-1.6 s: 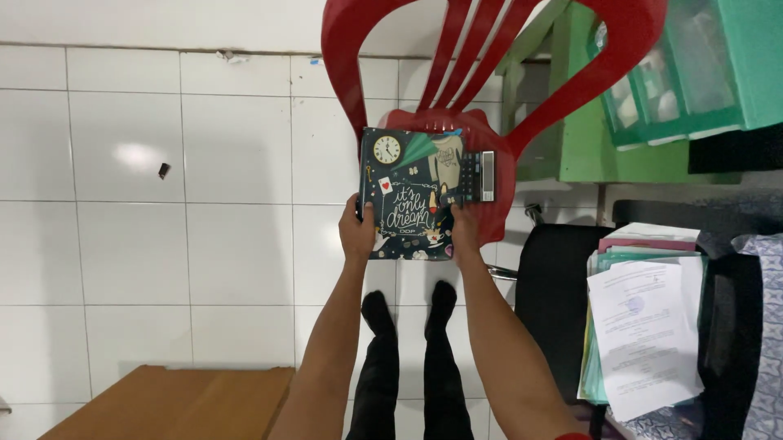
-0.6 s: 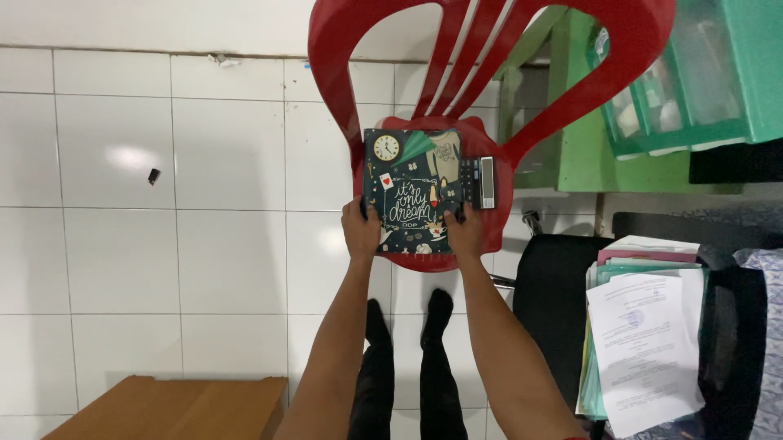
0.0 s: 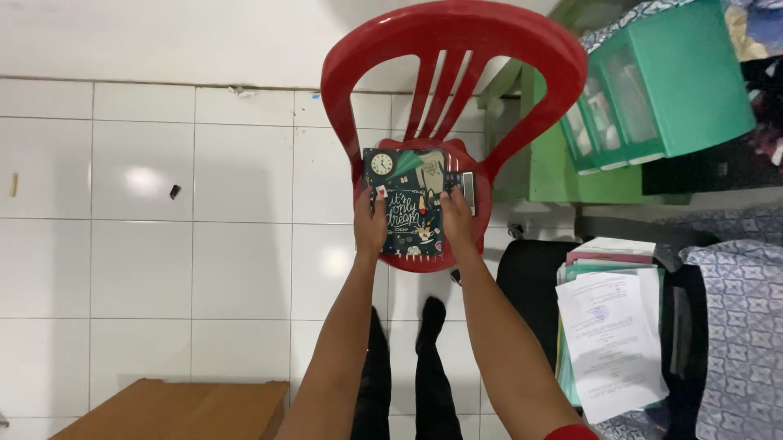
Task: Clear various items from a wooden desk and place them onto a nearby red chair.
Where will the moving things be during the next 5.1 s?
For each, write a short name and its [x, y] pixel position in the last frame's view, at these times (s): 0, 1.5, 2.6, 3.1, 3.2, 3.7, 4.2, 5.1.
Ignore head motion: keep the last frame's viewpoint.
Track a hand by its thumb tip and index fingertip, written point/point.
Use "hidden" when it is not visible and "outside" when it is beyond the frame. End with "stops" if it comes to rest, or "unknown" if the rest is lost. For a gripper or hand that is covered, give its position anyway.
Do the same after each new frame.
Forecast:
left hand: [379, 197]/[371, 186] [425, 219]/[416, 189] [370, 414]/[353, 370] outside outside outside outside outside
right hand: [444, 193]/[452, 185] [504, 185]/[486, 172] [444, 340]/[421, 304] outside/[354, 428] outside outside outside outside

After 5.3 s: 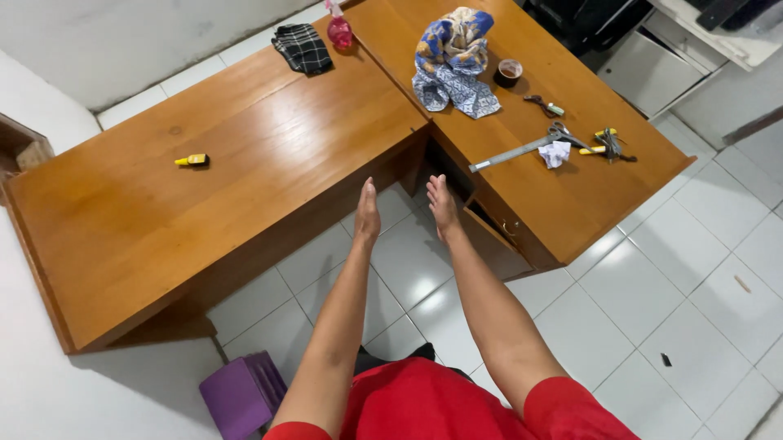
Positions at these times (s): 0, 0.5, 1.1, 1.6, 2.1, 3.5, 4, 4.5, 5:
small bottle with yellow cap and label: [192, 160] [192, 160] [192, 160] [192, 160] [192, 160] [192, 160] [204, 125] [237, 110] [300, 91]
left hand: [369, 185]/[369, 177] [307, 181]/[310, 173] [217, 195]/[224, 185] [180, 162]/[187, 156] [162, 129]/[169, 131] [168, 115]/[169, 119] [182, 119]/[174, 111] [211, 94]/[213, 92] [276, 73]/[283, 74]
right hand: [443, 176]/[433, 175] [378, 168]/[373, 168] [293, 161]/[294, 163] [256, 129]/[258, 137] [233, 92]/[236, 105] [210, 102]/[212, 113] [200, 100]/[206, 106] [238, 92]/[240, 94] [295, 79]/[300, 78]

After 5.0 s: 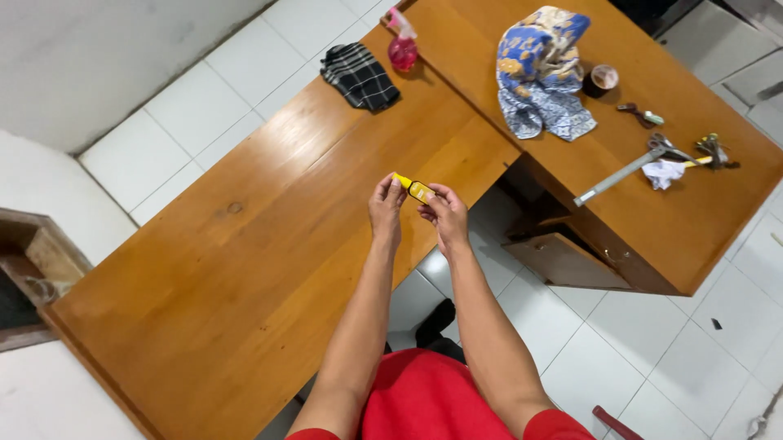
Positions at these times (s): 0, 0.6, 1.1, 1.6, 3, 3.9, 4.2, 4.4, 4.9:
small bottle with yellow cap and label: [415, 188] [526, 178] [581, 190] [606, 166] [628, 141] [610, 143] [615, 141] [618, 140] [641, 147]
roll of black tape: [601, 81] [601, 81] [601, 81] [601, 81] [601, 81] [591, 105] [605, 105] [615, 111] [616, 129]
left hand: [394, 180]/[396, 173] [543, 189]/[542, 176] [601, 198]/[601, 188] [621, 163]/[627, 158] [645, 126]/[650, 125] [613, 119]/[616, 114] [626, 113]/[631, 107] [634, 111]/[632, 103] [628, 119]/[631, 122]
right hand: [430, 194]/[429, 185] [558, 198]/[552, 193] [615, 209]/[609, 203] [630, 167]/[629, 163] [652, 131]/[652, 130] [639, 127]/[639, 127] [643, 126]/[641, 125] [645, 126]/[645, 126] [669, 132]/[670, 132]

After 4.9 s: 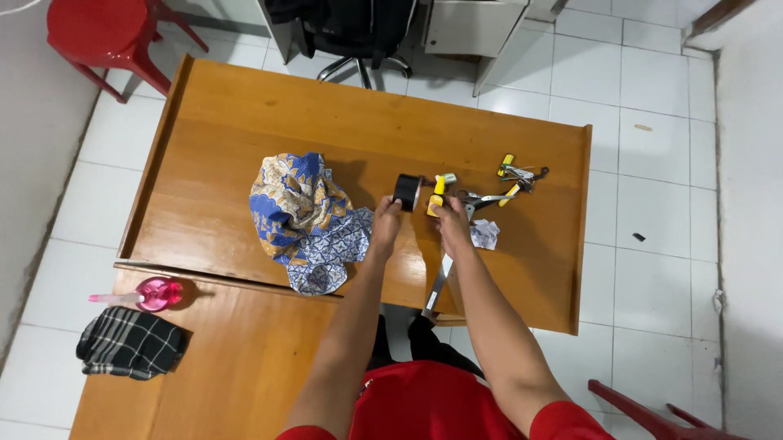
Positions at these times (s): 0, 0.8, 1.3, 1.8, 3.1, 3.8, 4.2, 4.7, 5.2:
small bottle with yellow cap and label: [437, 196] [496, 237] [549, 280] [590, 351] outside outside outside outside outside
roll of black tape: [407, 192] [473, 235] [533, 280] [589, 350] outside outside outside outside outside
left hand: [399, 200]/[404, 200] [455, 226]/[468, 231] [543, 279]/[540, 277] [619, 366]/[607, 360] outside outside outside outside outside
right hand: [433, 204]/[436, 197] [508, 256]/[506, 251] [583, 319]/[581, 309] [653, 420]/[641, 406] outside outside outside outside outside

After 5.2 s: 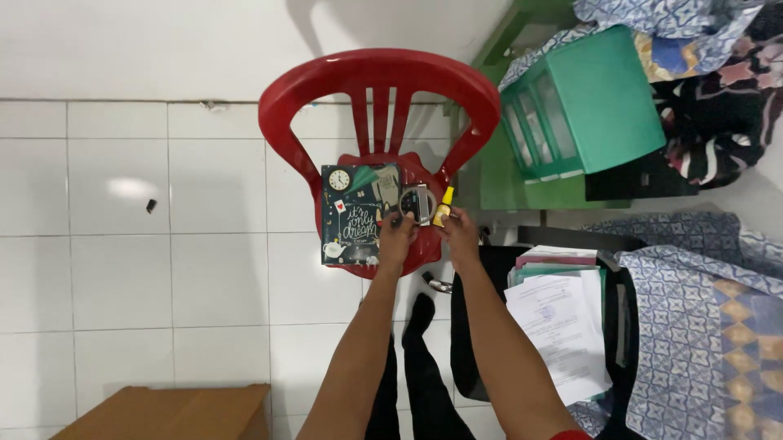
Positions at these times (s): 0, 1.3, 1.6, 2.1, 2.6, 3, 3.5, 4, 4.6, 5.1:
roll of black tape: [417, 205] [409, 211] [428, 220] stops
left hand: [410, 213]/[403, 211] [404, 225]/[396, 222] [402, 221]/[400, 218] [410, 219]/[406, 212] [406, 217]/[410, 205] [378, 244]/[384, 225] [348, 327]/[353, 296] outside/[273, 439] outside outside
right hand: [445, 216]/[446, 207] [428, 218]/[432, 205] [430, 216]/[433, 209] [443, 217]/[441, 209] [458, 216]/[451, 201] [430, 239]/[421, 223] [408, 302]/[394, 275] [319, 436]/[307, 397] outside outside

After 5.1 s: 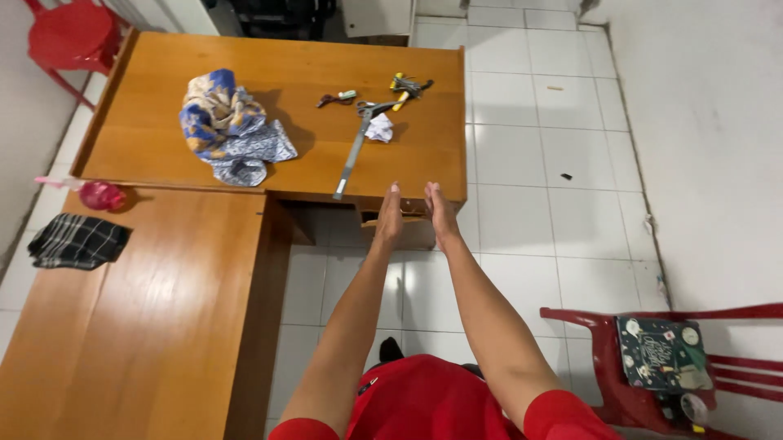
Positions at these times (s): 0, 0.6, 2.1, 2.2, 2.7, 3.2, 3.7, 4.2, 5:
blue and cream batik cloth: [232, 126] [232, 126] [232, 126] [232, 126] [235, 111] [279, 77] [268, 66] [287, 87] [291, 105]
left hand: [393, 187]/[395, 181] [321, 177]/[327, 171] [233, 112]/[230, 113] [228, 109]/[220, 108] [219, 100]/[212, 105] [265, 82]/[277, 93] [262, 66]/[269, 65] [270, 91]/[275, 85] [270, 47]/[278, 46]
right hand: [437, 185]/[430, 183] [369, 160]/[366, 161] [270, 81]/[272, 96] [266, 77]/[267, 92] [254, 72]/[263, 82] [280, 74]/[280, 77] [278, 70]/[273, 73] [274, 55]/[281, 55] [282, 74]/[279, 69]

